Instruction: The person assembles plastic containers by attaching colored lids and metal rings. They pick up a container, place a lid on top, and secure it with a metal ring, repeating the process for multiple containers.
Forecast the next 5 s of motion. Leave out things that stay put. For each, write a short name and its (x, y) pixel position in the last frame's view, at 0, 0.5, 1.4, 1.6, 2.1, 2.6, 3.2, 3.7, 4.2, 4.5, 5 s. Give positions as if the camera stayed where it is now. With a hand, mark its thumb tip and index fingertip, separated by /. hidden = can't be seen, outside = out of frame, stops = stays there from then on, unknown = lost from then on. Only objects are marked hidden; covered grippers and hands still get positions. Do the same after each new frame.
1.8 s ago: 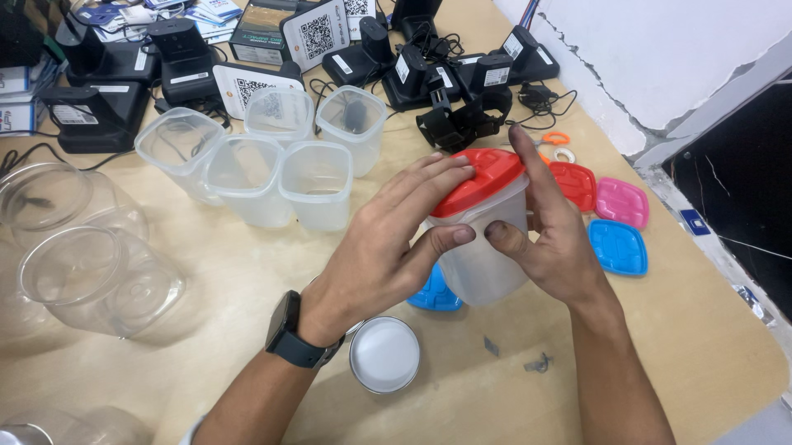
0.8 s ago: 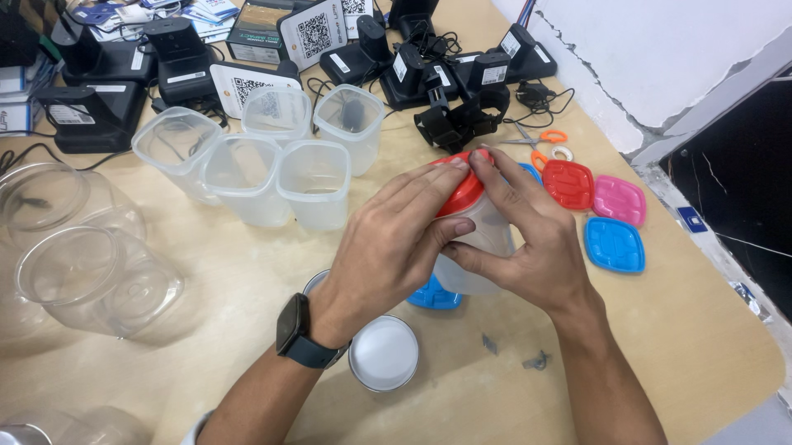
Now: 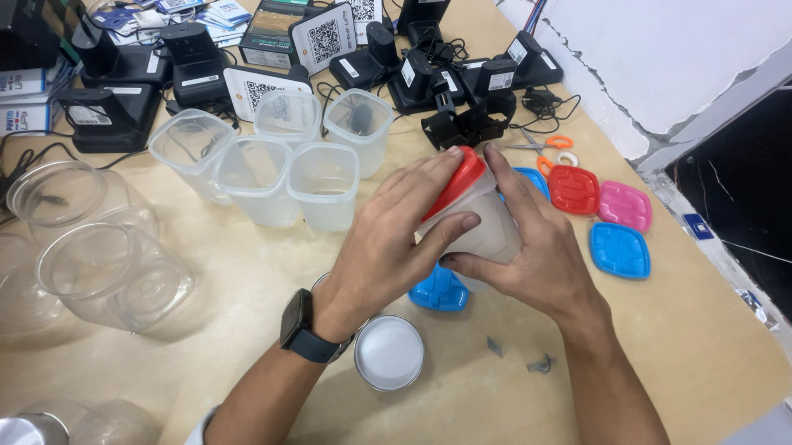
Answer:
translucent plastic container with red lid: (471, 213) (469, 214) (449, 225) (425, 233) (304, 274) (181, 337) (67, 395) (60, 400) stops
clear round jar: (114, 277) (114, 277) (114, 277) (114, 277) (114, 277) (114, 277) (114, 277) (114, 277) (114, 277) (114, 277) (77, 272)
left hand: (473, 223)/(461, 151) (478, 229)/(461, 158) (464, 252)/(457, 162) (447, 257)/(445, 161) (356, 300)/(337, 205) (270, 327)/(227, 261) (259, 295)/(210, 255) (249, 266)/(259, 214) (297, 243)/(303, 199) (313, 232)/(297, 201) (180, 220)/(141, 210)
right hand: (448, 266)/(495, 145) (451, 262)/(486, 150) (442, 269)/(490, 150) (430, 279)/(466, 162) (345, 319)/(354, 204) (225, 381)/(235, 339) (203, 391)/(193, 348) (342, 258)/(335, 210) (383, 250)/(388, 225) (388, 251)/(390, 231) (369, 244)/(372, 220)

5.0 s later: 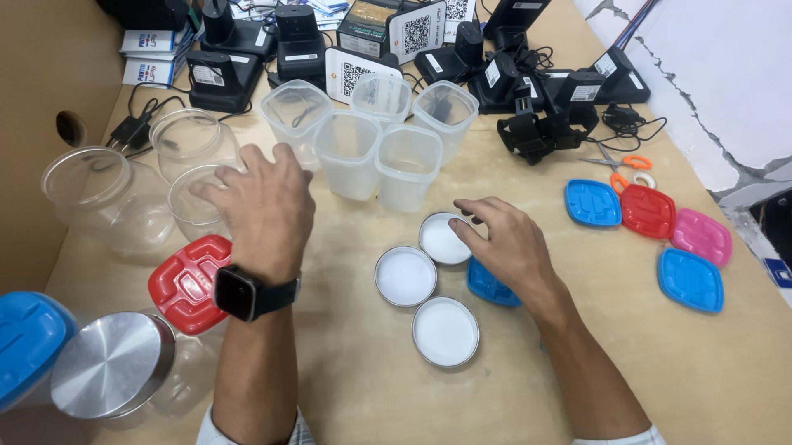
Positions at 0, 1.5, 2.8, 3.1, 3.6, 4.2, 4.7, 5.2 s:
clear round jar: (210, 208) (515, 190) (519, 195) (518, 197) (522, 195) (532, 194) stops
round steel lid: (406, 276) (407, 277) (476, 178) (474, 182) (464, 189) (465, 189) (480, 191) (475, 191)
left hand: (304, 176)/(277, 163) (392, 235)/(399, 239) (475, 227)/(468, 129) (482, 225)/(471, 138) (467, 203)/(453, 138) (466, 192)/(448, 149) (473, 245)/(474, 137) (467, 226)/(449, 123)
right hand: (454, 225)/(458, 206) (499, 245)/(548, 141) (496, 248)/(535, 145) (496, 248)/(531, 151) (499, 255)/(576, 135) (507, 258)/(553, 155) stops

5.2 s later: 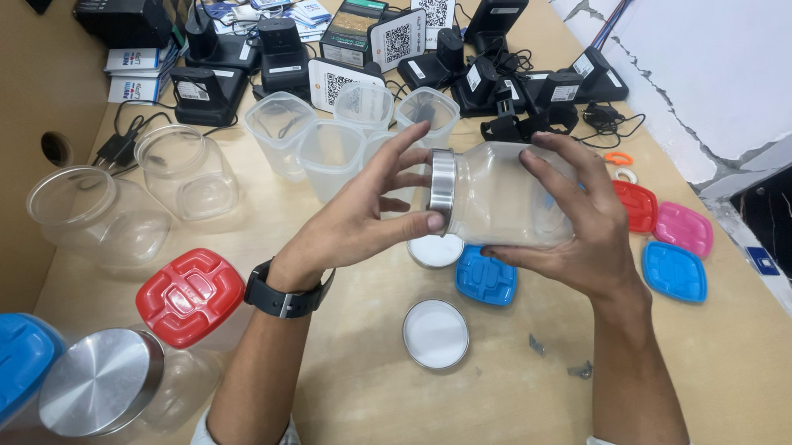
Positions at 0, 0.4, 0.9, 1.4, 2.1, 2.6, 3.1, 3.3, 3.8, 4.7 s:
left hand: (437, 227)/(420, 125) (439, 232)/(428, 121) (438, 223)/(420, 121) (442, 226)/(422, 117) (445, 232)/(427, 119) (449, 239)/(436, 121) (451, 239)/(439, 125) (449, 238)/(438, 129) (449, 244)/(439, 131) (448, 237)/(433, 135)

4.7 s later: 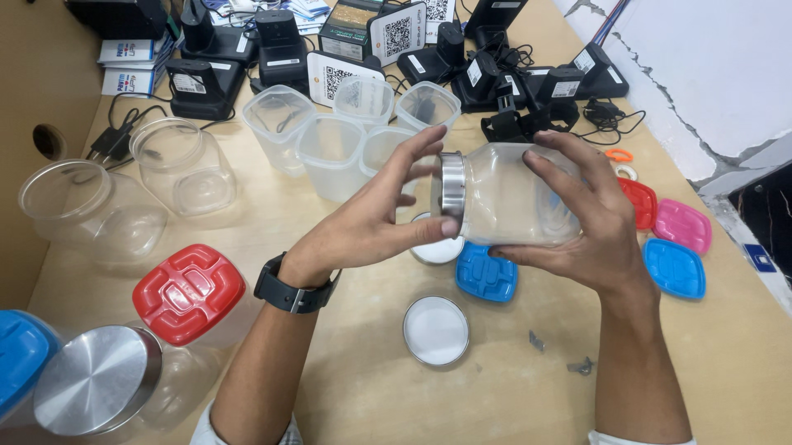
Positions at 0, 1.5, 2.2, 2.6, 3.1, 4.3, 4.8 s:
clear round jar: (514, 194) (526, 208) (582, 240) (451, 222) (291, 253) stops
round steel lid: (450, 194) (460, 207) (528, 214) (445, 205) (276, 230) (267, 227) (267, 227)
clear round jar: (183, 167) (183, 167) (183, 167) (183, 167) hidden (571, 200) (603, 224)
left hand: (450, 234)/(435, 129) (470, 212)/(468, 159) (558, 224)/(542, 174) (456, 250)/(443, 171) (303, 192)/(244, 189) (560, 260)/(564, 230) (438, 279)/(463, 233)
right hand: (492, 253)/(528, 155) (503, 265)/(538, 172) (546, 296)/(602, 204) (521, 291)/(545, 213) (526, 289)/(533, 239) (538, 284)/(646, 193) (568, 272)/(647, 211)

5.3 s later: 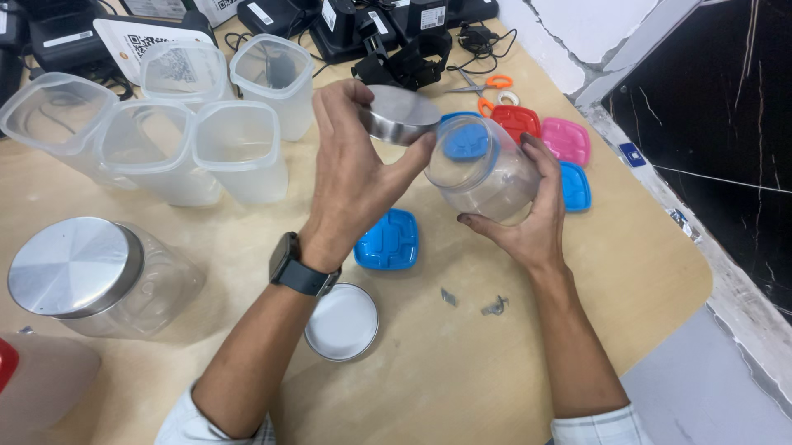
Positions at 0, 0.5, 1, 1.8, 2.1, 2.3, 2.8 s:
clear round jar: (485, 168) (497, 173) (512, 179) (521, 191) stops
round steel lid: (398, 112) (452, 167) (450, 182) (454, 193) stops
left hand: (435, 140)/(374, 98) (459, 210)/(438, 123) (463, 224)/(460, 137) (462, 234)/(446, 154) (458, 233)/(457, 144) (459, 237)/(466, 147) (463, 215)/(450, 157)
right hand: (460, 220)/(529, 141) (466, 222)/(528, 151) (498, 236)/(561, 146) (526, 220)/(558, 157) (525, 221)/(560, 156) (523, 219)/(561, 157) (519, 225)/(557, 159)

